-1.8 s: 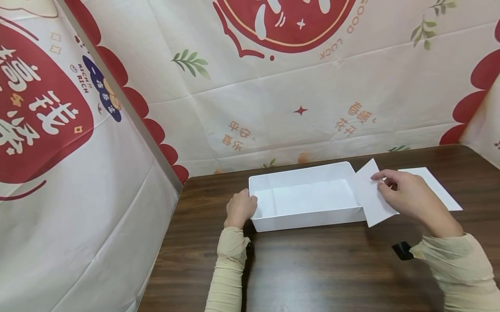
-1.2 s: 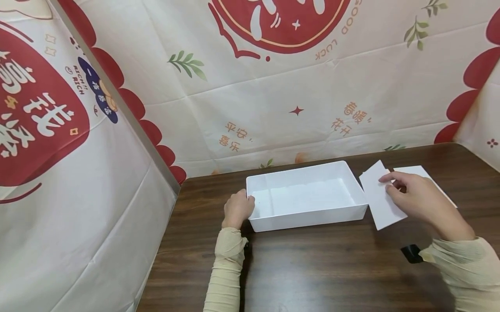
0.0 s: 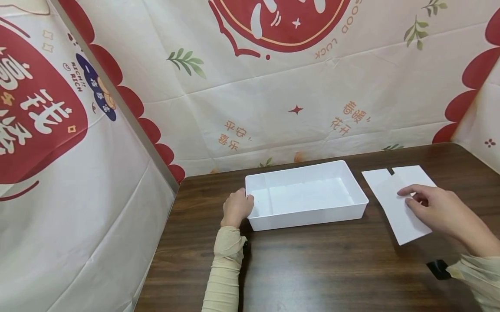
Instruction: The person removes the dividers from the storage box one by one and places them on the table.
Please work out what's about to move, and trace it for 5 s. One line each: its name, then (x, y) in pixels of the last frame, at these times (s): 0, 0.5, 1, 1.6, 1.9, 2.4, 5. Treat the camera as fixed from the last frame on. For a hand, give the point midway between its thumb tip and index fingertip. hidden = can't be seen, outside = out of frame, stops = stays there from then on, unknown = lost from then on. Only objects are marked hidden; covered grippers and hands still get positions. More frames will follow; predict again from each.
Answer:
white plastic divider: (402, 209) (406, 215) (412, 223) (418, 233) (419, 236) (421, 237) (409, 237)
right hand: (410, 198) (415, 205) (421, 213) (425, 223) (428, 226) (433, 229) (426, 237)

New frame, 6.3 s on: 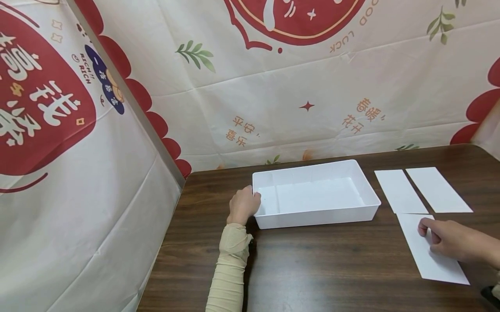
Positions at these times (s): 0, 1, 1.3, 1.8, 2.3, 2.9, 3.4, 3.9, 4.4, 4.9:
white plastic divider: (431, 247) (410, 238) (403, 235) stops

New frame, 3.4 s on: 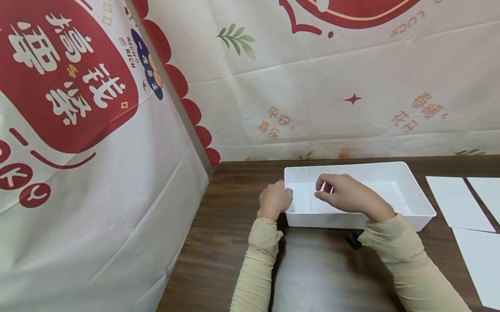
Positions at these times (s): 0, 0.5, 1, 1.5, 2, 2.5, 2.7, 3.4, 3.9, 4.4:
right hand: (325, 195) (313, 190) (310, 190) (314, 192) (314, 192) (314, 192) (314, 192) (315, 192) (314, 190) (314, 188)

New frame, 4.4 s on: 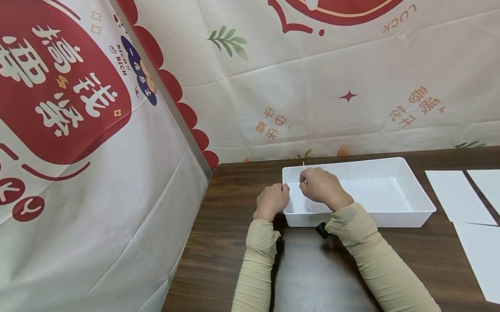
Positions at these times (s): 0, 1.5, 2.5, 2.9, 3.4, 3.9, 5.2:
right hand: (312, 187) (310, 177) (310, 173) (310, 174) (311, 173) (312, 171) (315, 166)

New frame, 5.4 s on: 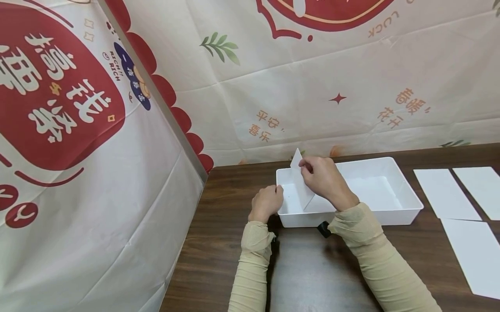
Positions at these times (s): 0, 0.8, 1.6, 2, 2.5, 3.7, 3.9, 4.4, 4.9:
white plastic divider: (302, 179) (323, 175) (350, 176) (364, 176) (382, 180) (425, 186) (435, 188) (465, 194) (490, 201)
right hand: (310, 167) (333, 163) (361, 162) (377, 163) (395, 167) (438, 174) (450, 175) (485, 180) outside

